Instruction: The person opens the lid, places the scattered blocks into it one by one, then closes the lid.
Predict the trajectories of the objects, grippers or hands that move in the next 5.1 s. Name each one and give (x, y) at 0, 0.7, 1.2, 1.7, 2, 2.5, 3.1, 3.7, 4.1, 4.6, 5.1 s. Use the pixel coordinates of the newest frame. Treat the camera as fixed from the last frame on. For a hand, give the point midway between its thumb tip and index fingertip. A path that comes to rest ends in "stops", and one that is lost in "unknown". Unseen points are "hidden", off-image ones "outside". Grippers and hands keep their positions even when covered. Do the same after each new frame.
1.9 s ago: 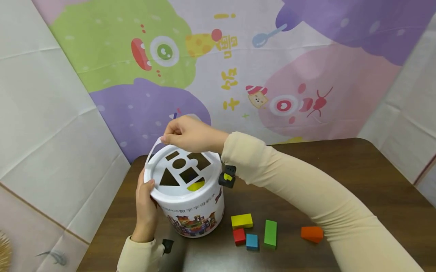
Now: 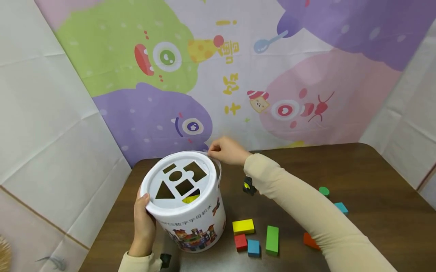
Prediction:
white shape-sorter lid: (179, 181) (179, 181) (179, 181) (179, 181) (178, 180) (178, 180) (178, 180) (176, 173) (187, 141) (234, 133) (251, 163)
right hand: (208, 155) (213, 175) (212, 158) (195, 183) (192, 203) (191, 200) (191, 200) (186, 185) (204, 140) (249, 119) (262, 145)

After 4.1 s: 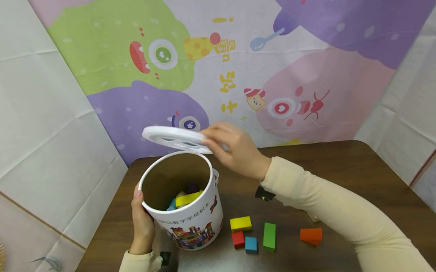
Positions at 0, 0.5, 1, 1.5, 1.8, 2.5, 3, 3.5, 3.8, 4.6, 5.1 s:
white shape-sorter lid: (184, 140) (232, 131) (248, 161) (250, 170) stops
right hand: (201, 139) (246, 117) (259, 143) (264, 156) (267, 162) (270, 165) (268, 161) (248, 165) (236, 193) (237, 219) (235, 219)

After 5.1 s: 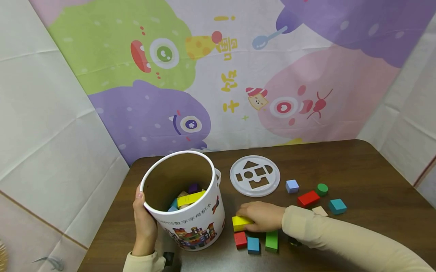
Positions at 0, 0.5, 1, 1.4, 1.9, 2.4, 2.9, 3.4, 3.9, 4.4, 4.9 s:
yellow rectangular block: (243, 223) (244, 194) (233, 156) (198, 159) (182, 185) (180, 193) hidden hidden hidden hidden hidden
right hand: (237, 219) (238, 190) (228, 156) (196, 159) (180, 182) (181, 190) (182, 188) (207, 170) (239, 201) (239, 225) (238, 235)

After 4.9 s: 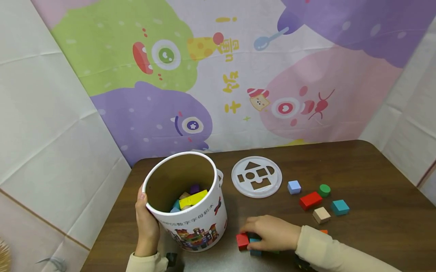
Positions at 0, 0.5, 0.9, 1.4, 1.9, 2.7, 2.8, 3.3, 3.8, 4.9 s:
small red cube: (243, 241) (243, 241) (242, 241) (242, 227) (246, 190) (208, 155) (201, 155) (180, 171) (179, 180) hidden
right hand: (240, 236) (239, 238) (237, 236) (237, 222) (240, 186) (206, 154) (199, 154) (178, 170) (178, 177) (209, 175)

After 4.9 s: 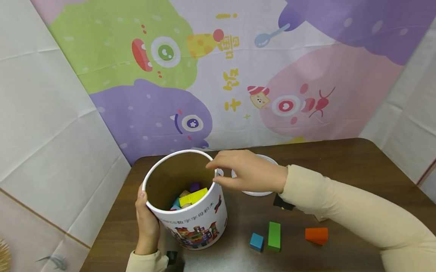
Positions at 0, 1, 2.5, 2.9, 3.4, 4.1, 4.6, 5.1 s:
small blue cube: (257, 242) (257, 242) (251, 225) (252, 200) (244, 174) (207, 156) (183, 171) (176, 183)
right hand: (210, 174) (255, 227) (246, 221) (246, 196) (239, 174) (205, 156) (183, 171) (177, 182)

